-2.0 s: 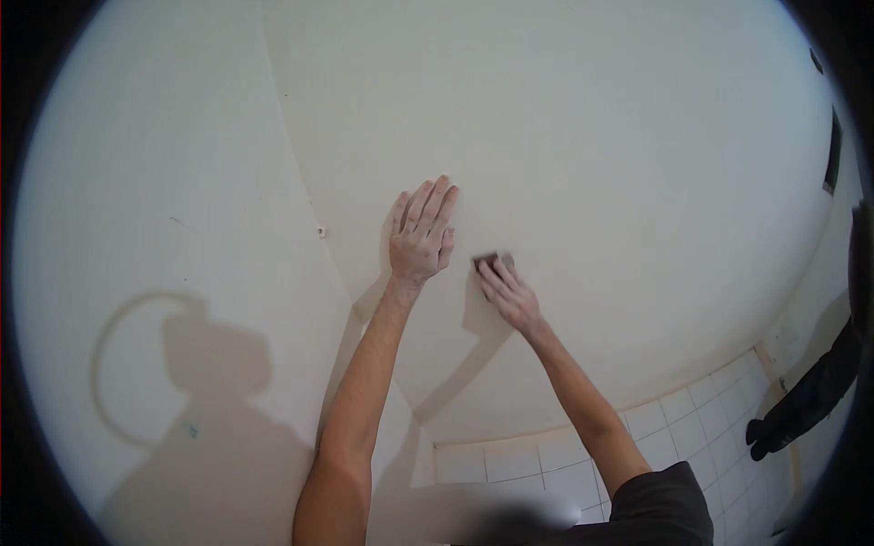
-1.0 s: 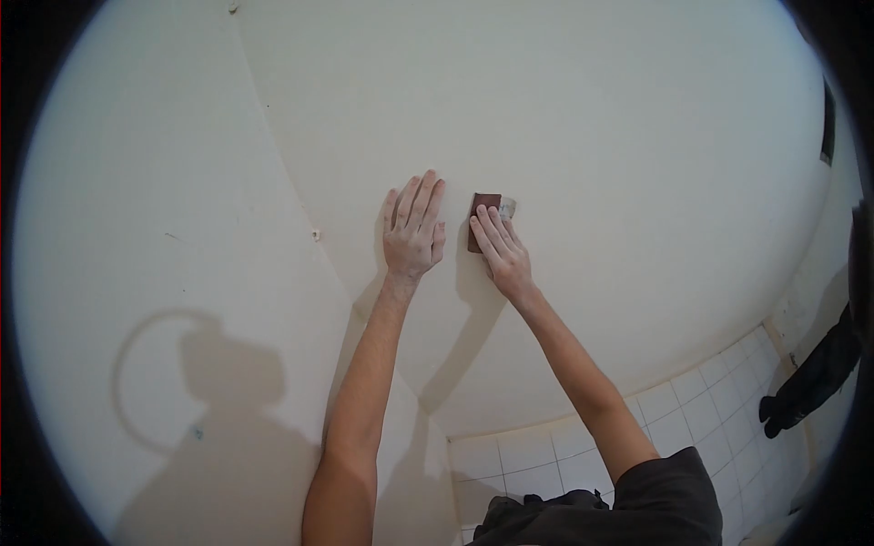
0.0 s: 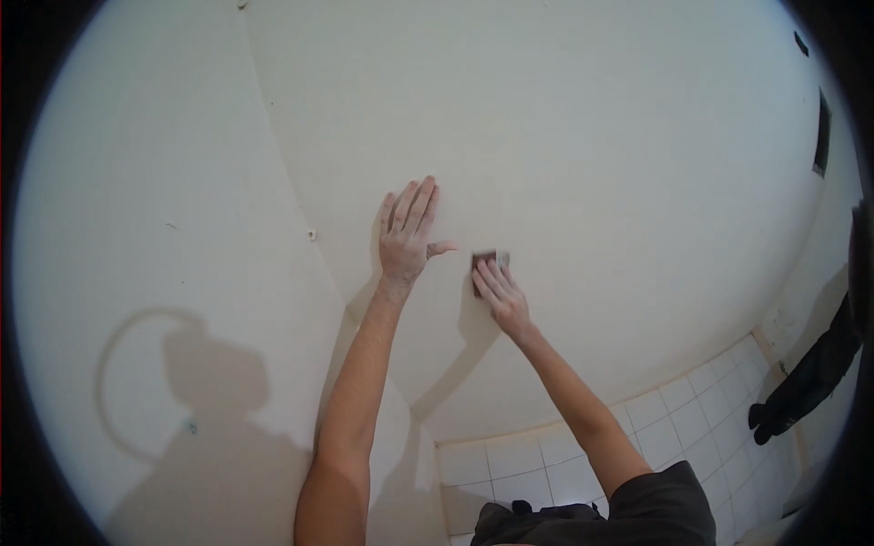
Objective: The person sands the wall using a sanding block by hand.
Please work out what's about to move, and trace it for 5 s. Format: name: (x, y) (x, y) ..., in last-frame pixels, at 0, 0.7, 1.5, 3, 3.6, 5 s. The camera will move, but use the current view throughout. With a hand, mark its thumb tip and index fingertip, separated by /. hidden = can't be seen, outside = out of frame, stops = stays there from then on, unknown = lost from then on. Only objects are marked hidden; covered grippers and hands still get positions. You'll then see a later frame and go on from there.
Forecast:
brown sanding block: (489, 270) (491, 223) (490, 242) (496, 339) (490, 268) (496, 309)
left hand: (453, 238)/(436, 188) (435, 226)/(437, 187) unknown
right hand: (488, 293)/(476, 269) (491, 247)/(477, 219) (492, 261)/(477, 239) (492, 350)/(484, 331) (485, 280)/(483, 252) (491, 319)/(486, 295)

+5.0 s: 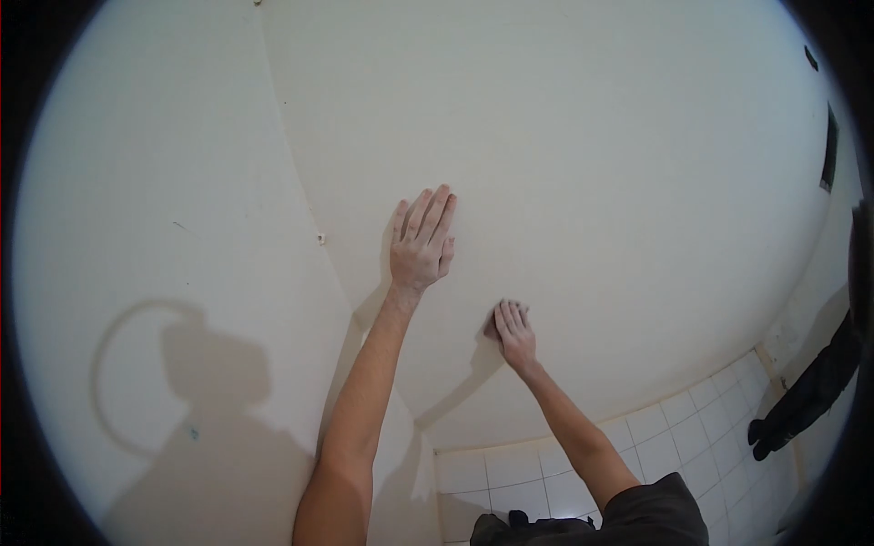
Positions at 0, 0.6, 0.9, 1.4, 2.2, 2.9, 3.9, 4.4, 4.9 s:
brown sanding block: (505, 319) (492, 261) (498, 311) (474, 235) (477, 232) (463, 298) (468, 309) (455, 203) (472, 241)
left hand: (447, 233)/(451, 194) (444, 238)/(449, 201) (445, 240)/(451, 203) (452, 254)/(465, 224) (482, 258)/(485, 221) (473, 313)/(472, 288) (480, 319)/(474, 297) (479, 220)/(466, 187) (490, 256)/(485, 228)
right hand: (500, 329)/(496, 306) (487, 276)/(477, 246) (495, 323)/(483, 302) (475, 251)/(464, 222) (548, 218)/(553, 177) (557, 220)/(559, 180) stops

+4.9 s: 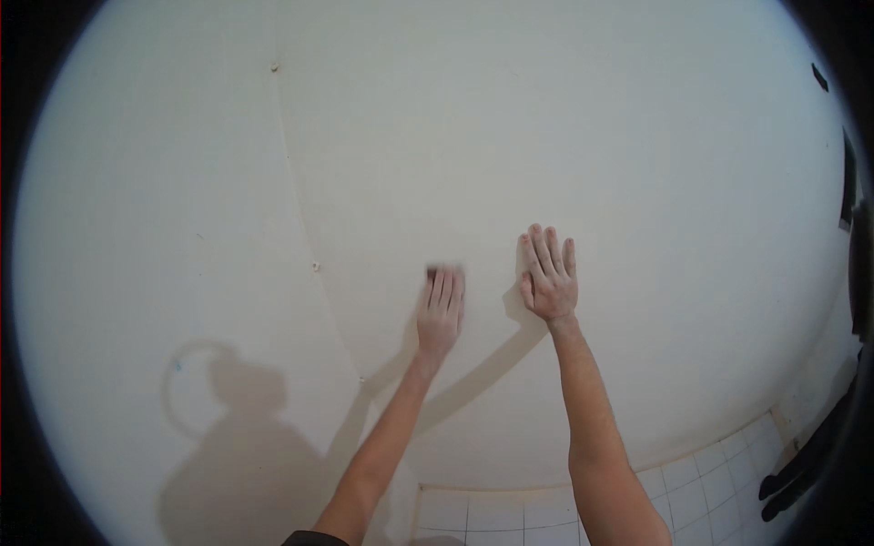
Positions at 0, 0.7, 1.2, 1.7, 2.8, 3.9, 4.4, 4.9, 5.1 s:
brown sanding block: (444, 284) (443, 354) (435, 267) (445, 290) (416, 200) (422, 219) (448, 336) (426, 205) (438, 287)
left hand: (461, 300)/(456, 273) (455, 366)/(454, 346) (459, 285)/(444, 255) (462, 308)/(456, 281) (441, 224)/(427, 188) (445, 244)/(435, 208) (464, 350)/(459, 326) (452, 233)/(440, 196) (457, 306)/(452, 279)

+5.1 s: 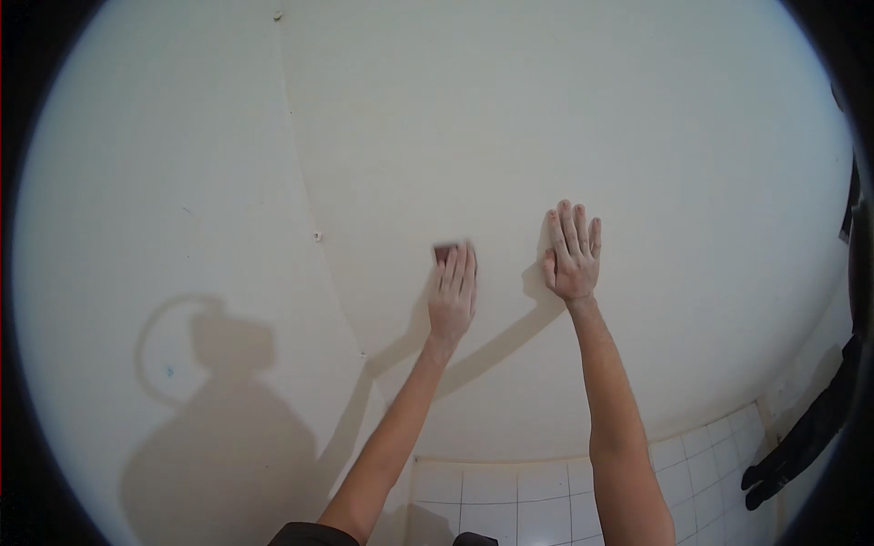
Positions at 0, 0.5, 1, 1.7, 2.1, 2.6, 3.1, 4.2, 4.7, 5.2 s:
brown sanding block: (453, 261) (445, 195) (449, 328) (459, 306) (452, 245) (494, 325) (507, 211) (504, 247) (467, 326) (449, 213)
left hand: (472, 281)/(469, 252) (467, 220)/(462, 182) (461, 342)/(463, 318) (473, 322)/(472, 298) (473, 265)/(469, 234) (490, 338)/(510, 322) (503, 245)/(524, 216) (491, 266)/(520, 251) (487, 344)/(482, 317) (473, 242)/(468, 202)

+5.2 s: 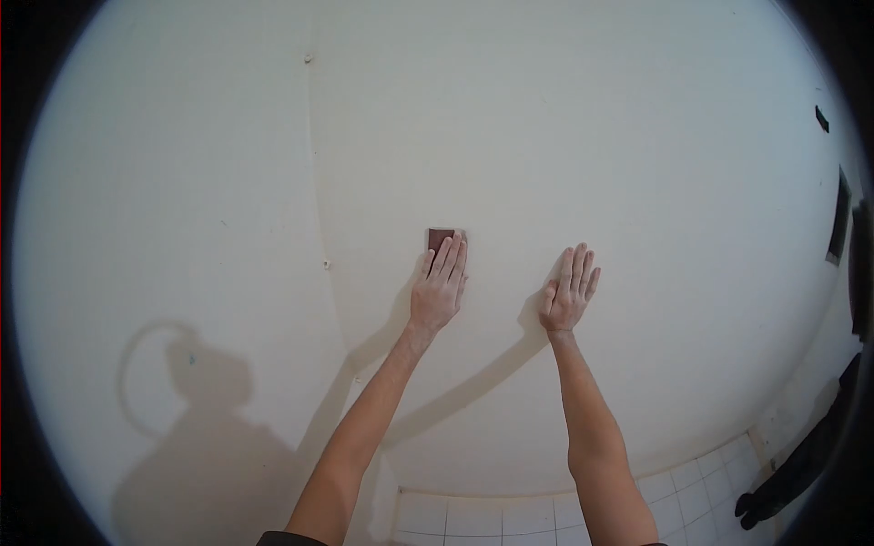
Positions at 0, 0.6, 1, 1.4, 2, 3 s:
brown sanding block: (445, 251) (428, 296) (423, 263) (447, 282) (450, 290) (460, 313)
left hand: (466, 278)/(462, 242) (442, 318)/(441, 290) (439, 290)/(439, 259) (447, 309)/(458, 286) (411, 264)/(415, 236) (399, 253)/(413, 226)

